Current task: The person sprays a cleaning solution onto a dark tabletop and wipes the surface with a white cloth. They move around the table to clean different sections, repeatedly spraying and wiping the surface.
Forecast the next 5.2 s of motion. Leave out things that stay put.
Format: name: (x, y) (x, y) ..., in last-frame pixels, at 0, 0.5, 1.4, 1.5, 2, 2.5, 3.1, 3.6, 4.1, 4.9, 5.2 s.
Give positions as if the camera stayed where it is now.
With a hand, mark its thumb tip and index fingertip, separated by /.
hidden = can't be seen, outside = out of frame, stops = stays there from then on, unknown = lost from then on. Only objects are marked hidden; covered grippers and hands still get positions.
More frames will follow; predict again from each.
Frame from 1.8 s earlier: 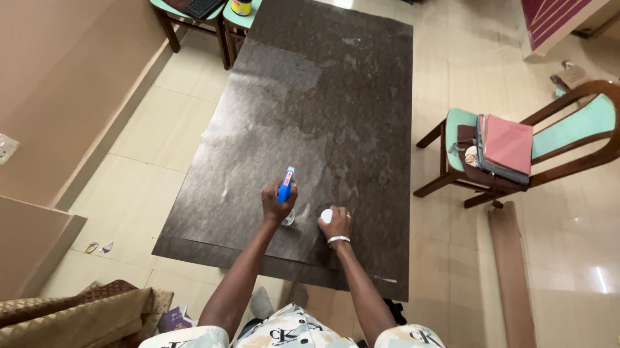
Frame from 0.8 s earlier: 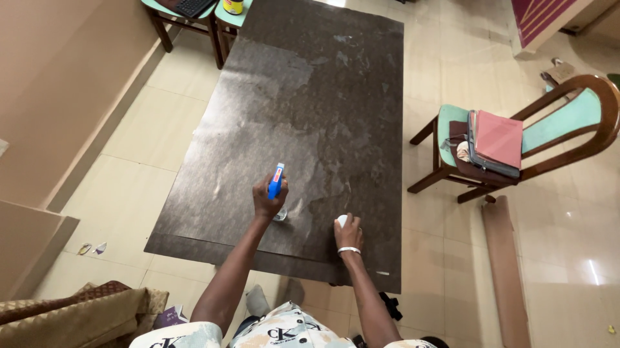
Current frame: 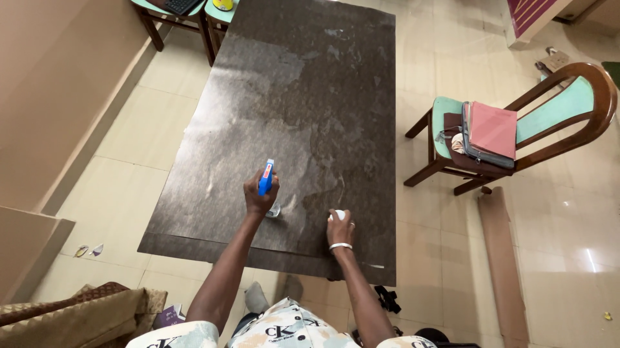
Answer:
wadded white cloth: (338, 216) (326, 218) (328, 222) (338, 223) (317, 223) (356, 226) (325, 226) (349, 231) (313, 231) (324, 240) (343, 251)
right hand: (329, 220)/(331, 211) (318, 224)/(320, 214) (320, 228)/(320, 221) (331, 226)/(331, 220) (310, 228)/(311, 220) (348, 226)/(349, 219) (315, 230)/(318, 222) (339, 230)/(343, 223) (303, 234)/(306, 227) (316, 244)/(317, 236) (336, 251)/(338, 243)

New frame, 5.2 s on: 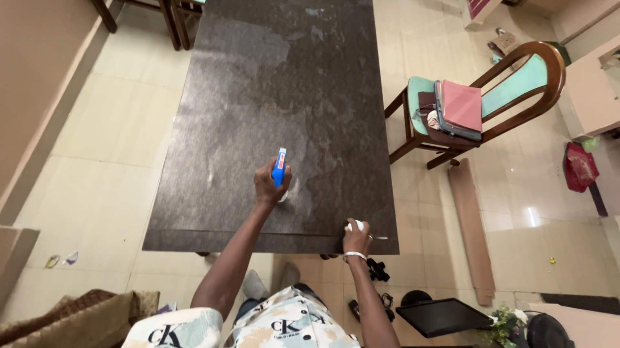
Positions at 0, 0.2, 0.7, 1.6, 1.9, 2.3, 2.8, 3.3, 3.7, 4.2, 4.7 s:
clear spray bottle with blue trigger head: (280, 179) (281, 181) (287, 177) (313, 192) (315, 190) (309, 193) stops
wadded white cloth: (355, 226) (339, 223) (359, 221) (357, 209) (331, 214) (363, 212) (352, 217) (351, 220) (369, 215) (377, 219) (356, 225)
left hand: (289, 166)/(282, 163) (290, 167)/(284, 167) (294, 162)/(292, 162) (320, 177)/(317, 175) (323, 176)/(319, 174) (317, 179)/(313, 176) stops
right hand: (348, 228)/(349, 220) (330, 226)/(331, 219) (351, 222)/(352, 215) (350, 211)/(350, 204) (325, 218)/(325, 210) (356, 214)/(357, 206) (346, 219)/(346, 211) (345, 222)/(346, 214) (362, 219)/(363, 211) (369, 220)/(370, 213) (349, 226)/(350, 218)

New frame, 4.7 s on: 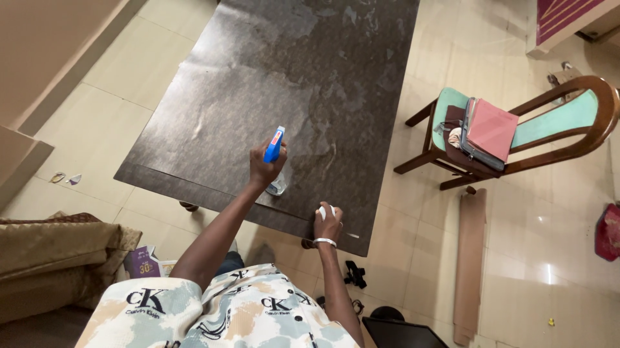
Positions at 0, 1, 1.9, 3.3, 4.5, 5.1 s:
clear spray bottle with blue trigger head: (274, 160) (263, 160) (249, 149) (244, 151) (254, 147) (254, 148)
wadded white cloth: (326, 212) (304, 199) (299, 190) (289, 192) (290, 201) (295, 202)
left hand: (285, 148)/(283, 147) (273, 147)/(274, 144) (260, 140)/(261, 135) (256, 146)/(259, 137) (266, 140)/(268, 136) (268, 142)/(268, 140)
right hand: (319, 211)/(323, 203) (295, 201)/(301, 191) (291, 190)/(298, 180) (284, 193)/(297, 184) (283, 203)/(297, 193) (287, 202)/(300, 195)

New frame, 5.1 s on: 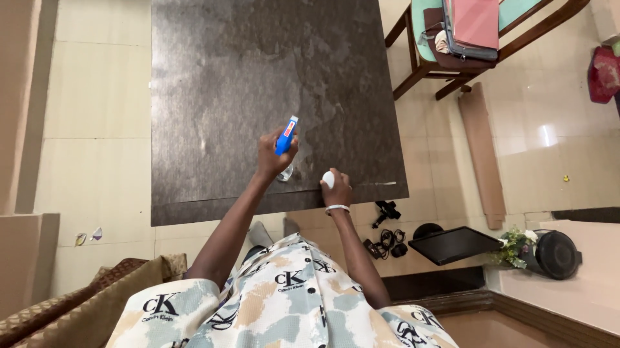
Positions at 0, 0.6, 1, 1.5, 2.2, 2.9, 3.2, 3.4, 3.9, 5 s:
clear spray bottle with blue trigger head: (285, 150) (283, 156) (277, 159) (281, 156) (283, 156) (278, 157) (265, 161) stops
wadded white cloth: (329, 179) (311, 175) (325, 171) (324, 175) (328, 175) (333, 171) (306, 173) (300, 175) (293, 169) (325, 161)
left hand: (296, 138)/(293, 136) (290, 146)/(289, 138) (287, 147)/(285, 140) (292, 142)/(288, 141) (292, 142)/(289, 137) (285, 146)/(283, 139) (272, 152)/(272, 142) (269, 152)/(269, 144) (269, 156)/(267, 143) (272, 153)/(272, 146)
right hand: (322, 182)/(332, 170) (306, 174)/(308, 172) (319, 174)/(327, 160) (317, 176)/(326, 163) (322, 178)/(330, 164) (325, 172)/(334, 160) (298, 176)/(308, 163) (293, 179)/(302, 165) (284, 171)/(291, 160) (316, 161)/(328, 150)

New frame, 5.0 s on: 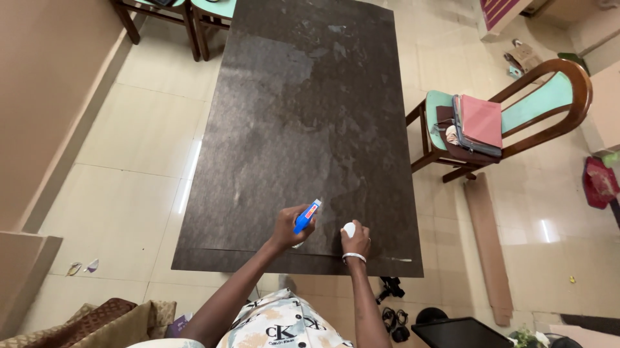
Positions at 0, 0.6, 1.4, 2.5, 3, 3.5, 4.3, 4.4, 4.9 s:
wadded white cloth: (350, 229) (341, 227) (346, 219) (341, 207) (345, 216) (328, 229) (344, 228) (339, 229) (326, 233)
right hand: (341, 228)/(353, 219) (333, 231)/(344, 218) (338, 222)/(349, 210) (334, 208)/(344, 197) (338, 219)/(347, 207) (321, 232)/(330, 218) (335, 229)/(346, 218) (332, 230)/(343, 219) (318, 234)/(329, 222)

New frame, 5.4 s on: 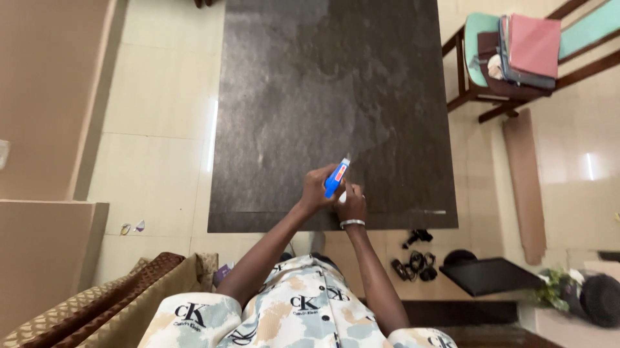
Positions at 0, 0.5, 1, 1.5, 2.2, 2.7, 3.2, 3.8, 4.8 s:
clear spray bottle with blue trigger head: (333, 183) (320, 191) (304, 191) (298, 194) (286, 196) (284, 196) (283, 196) (280, 194) (279, 187)
left hand: (344, 180)/(342, 167) (328, 192)/(327, 182) (314, 190)/(312, 184) (319, 184)/(319, 178) (320, 200)/(317, 196) (318, 200)/(314, 195) (317, 199)/(312, 198) (314, 194)/(310, 190) (308, 183)/(307, 177)
right hand: (337, 192)/(344, 182) (327, 193)/(332, 185) (346, 197)/(356, 184) stops

